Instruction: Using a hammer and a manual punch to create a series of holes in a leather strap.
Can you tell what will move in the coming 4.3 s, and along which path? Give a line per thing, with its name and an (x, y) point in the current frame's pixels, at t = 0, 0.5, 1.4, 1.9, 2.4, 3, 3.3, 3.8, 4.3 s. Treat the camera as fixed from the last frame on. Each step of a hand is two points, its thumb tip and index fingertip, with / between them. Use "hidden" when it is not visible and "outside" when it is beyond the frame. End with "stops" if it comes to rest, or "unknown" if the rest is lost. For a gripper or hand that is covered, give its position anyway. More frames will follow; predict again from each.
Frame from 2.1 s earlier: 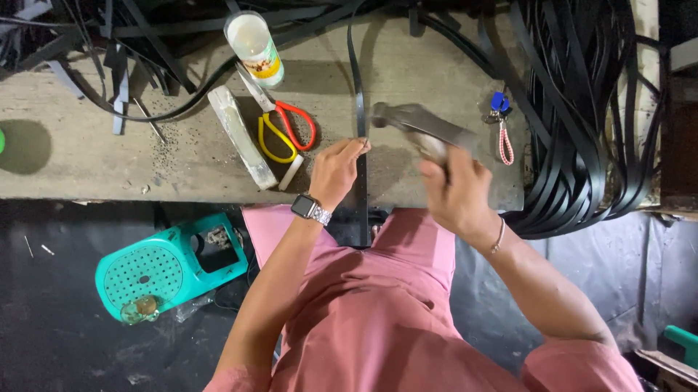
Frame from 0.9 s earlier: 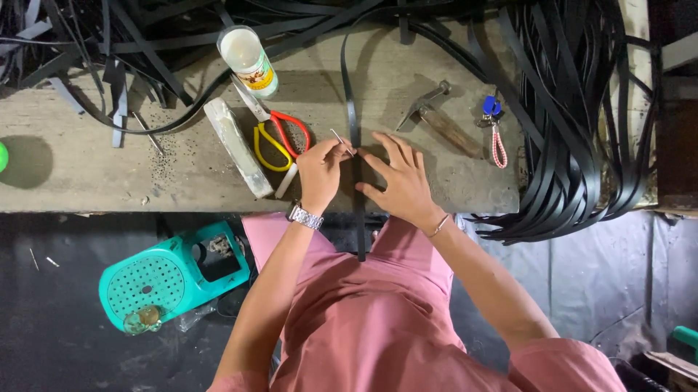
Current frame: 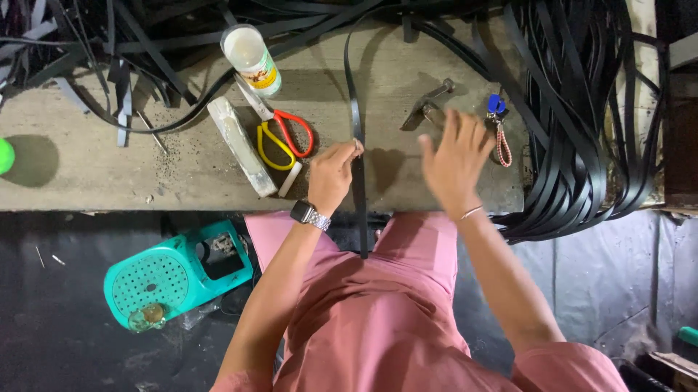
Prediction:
wooden-handled hammer: (434, 115) (388, 144) (427, 120) (427, 120) (427, 120) (391, 140) (403, 130) (426, 110) (435, 115)
thin metal hole punch: (358, 146) (363, 151) (359, 144) (345, 139) (349, 139) (361, 145) (361, 144) (360, 141) (329, 133)
left hand: (352, 150)/(361, 150) (353, 153)/(365, 151) (354, 149)/(361, 153) (345, 138)/(351, 142) (349, 143)/(358, 143) (354, 151)/(362, 152) (352, 150)/(361, 152) (355, 149)/(361, 150) (327, 134)/(337, 135)
right hand: (424, 136)/(445, 113) (392, 163)/(411, 167) (368, 169)/(364, 140) (356, 181)/(361, 149) (360, 176)/(367, 147) (397, 159)/(407, 158) (409, 157)/(415, 155) (431, 133)/(437, 112) (355, 175)/(358, 143)

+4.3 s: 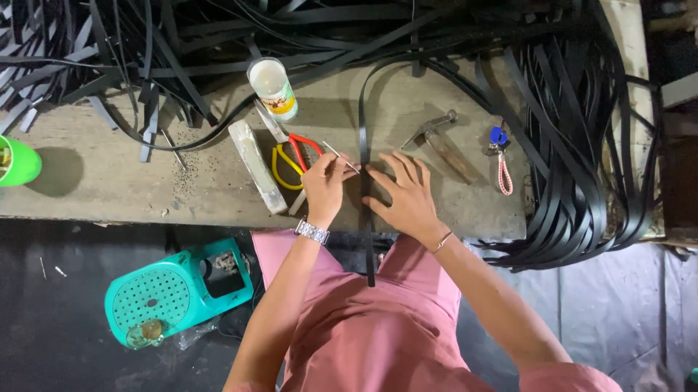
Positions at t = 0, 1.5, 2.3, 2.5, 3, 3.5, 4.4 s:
wooden-handled hammer: (443, 147) (443, 147) (405, 156) (392, 157) (437, 147) stops
thin metal hole punch: (341, 158) (360, 163) (367, 167) (369, 167) (367, 165) (353, 161) (360, 166)
left hand: (339, 158)/(348, 160) (357, 168)/(365, 171) (361, 171)/(369, 174) (359, 171)/(369, 174) (364, 169)/(369, 172) (354, 161)/(358, 165) (361, 167)/(364, 171)
right hand: (364, 198)/(368, 168) (376, 185)/(388, 163) (397, 177)/(406, 161) (394, 179)/(406, 161) (395, 173)/(399, 150) (354, 197)/(362, 166) (354, 216)/(368, 171)

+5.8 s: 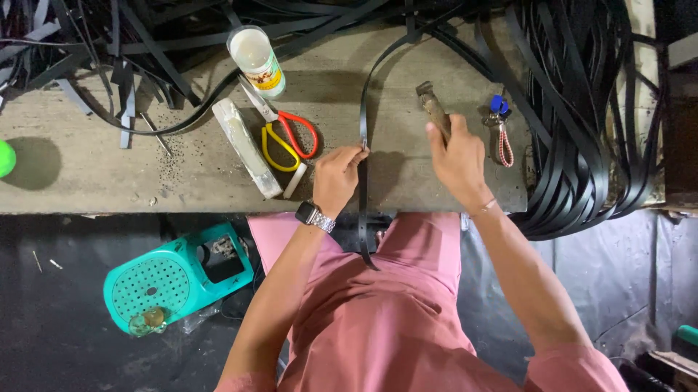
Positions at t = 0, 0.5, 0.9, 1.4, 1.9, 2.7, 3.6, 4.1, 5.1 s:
wooden-handled hammer: (437, 113) (415, 139) (433, 122) (439, 118) (439, 118) (439, 118) (389, 141) (444, 116) (444, 116)
thin metal hole punch: (364, 146) (366, 147) (367, 146) (360, 144) (351, 139) (361, 145) (365, 146) (366, 144) (350, 127)
left hand: (360, 152)/(366, 154) (363, 152)/(365, 155) (363, 152)/(366, 154) (360, 149)/(363, 152) (351, 141)/(356, 143) (356, 151)/(364, 149) (361, 150)/(365, 152) (362, 150)/(367, 152) (353, 126)/(358, 132)
right hand: (431, 128)/(448, 123) (403, 162)/(422, 160) (431, 132)/(451, 120) (358, 174)/(367, 145) (357, 180)/(364, 149) (411, 139)/(429, 116) (390, 164)/(407, 156) (422, 141)/(435, 116) (356, 173)/(370, 137)

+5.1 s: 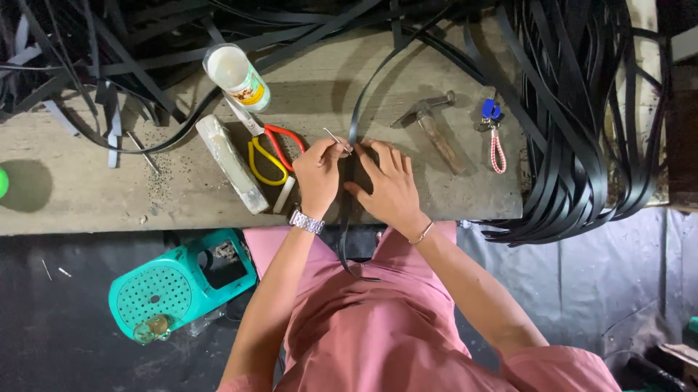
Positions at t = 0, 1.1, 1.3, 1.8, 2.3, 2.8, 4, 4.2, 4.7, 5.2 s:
wooden-handled hammer: (434, 132) (433, 124) (430, 125) (411, 138) (410, 136) (410, 136) (410, 136) (410, 136) (402, 137) (383, 141)
thin metal hole punch: (336, 140) (354, 145) (348, 140) (346, 138) (350, 141) (339, 138) (349, 142) (347, 143) (355, 145) (355, 144)
right hand: (345, 185)/(357, 148) (441, 146)/(453, 127) (427, 142)/(442, 138) (413, 154)/(431, 142) (364, 167)/(368, 153) (344, 174)/(357, 152) (348, 174)/(361, 154) (396, 147)/(412, 127) (398, 163)/(425, 172) (384, 162)/(410, 171)

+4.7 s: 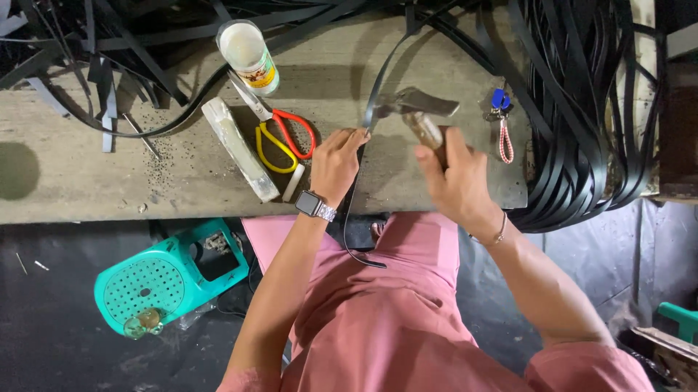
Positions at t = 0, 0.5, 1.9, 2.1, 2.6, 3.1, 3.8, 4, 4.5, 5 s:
wooden-handled hammer: (423, 124) (403, 128) (444, 118) stops
thin metal hole punch: (366, 133) (366, 132) (342, 145) (342, 148) (340, 156) stops
long black leather strap: (371, 105) (371, 105) (358, 120) (368, 116) (409, 130) (466, 145) (518, 181) (540, 183) (588, 199) outside
left hand: (357, 136)/(367, 139) (358, 137)/(365, 138) (336, 161)/(332, 159) (344, 169)/(344, 167) (392, 191)/(402, 196) (421, 196)/(424, 185) (510, 184)/(482, 165) (519, 178)/(496, 167) (502, 173)/(490, 167) outside/(360, 20)
right hand: (418, 150)/(442, 160) (404, 150)/(428, 159) (357, 146)/(365, 137) (364, 135)/(367, 131) (415, 144)/(397, 138) (454, 167)/(440, 151) (520, 193)/(505, 192) (553, 202)/(535, 206) unknown

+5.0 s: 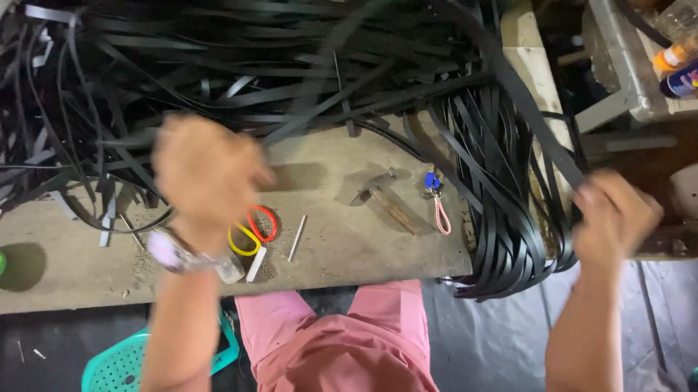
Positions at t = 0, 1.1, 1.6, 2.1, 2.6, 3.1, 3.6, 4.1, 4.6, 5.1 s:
long black leather strap: hidden hidden hidden hidden (500, 244) (479, 245) (392, 222) (330, 201) (320, 189) (313, 192)
left hand: (230, 152)/(251, 162) (425, 242)/(425, 242) (448, 263)/(449, 264) (449, 263)/(449, 265) (446, 262)/(447, 262) (448, 290)/(449, 289) (367, 298)/(365, 301) (327, 285)/(326, 271) (333, 273)/(327, 264) (333, 282)/(330, 284)
right hand: (593, 197)/(585, 196) (448, 233)/(443, 231) (507, 280)/(520, 281) (513, 267)/(525, 258) (501, 255)/(510, 252) (474, 250)/(477, 241) (414, 165)/(404, 161) (325, 145)/(325, 139) (327, 248)/(321, 225) (338, 245)/(333, 219)

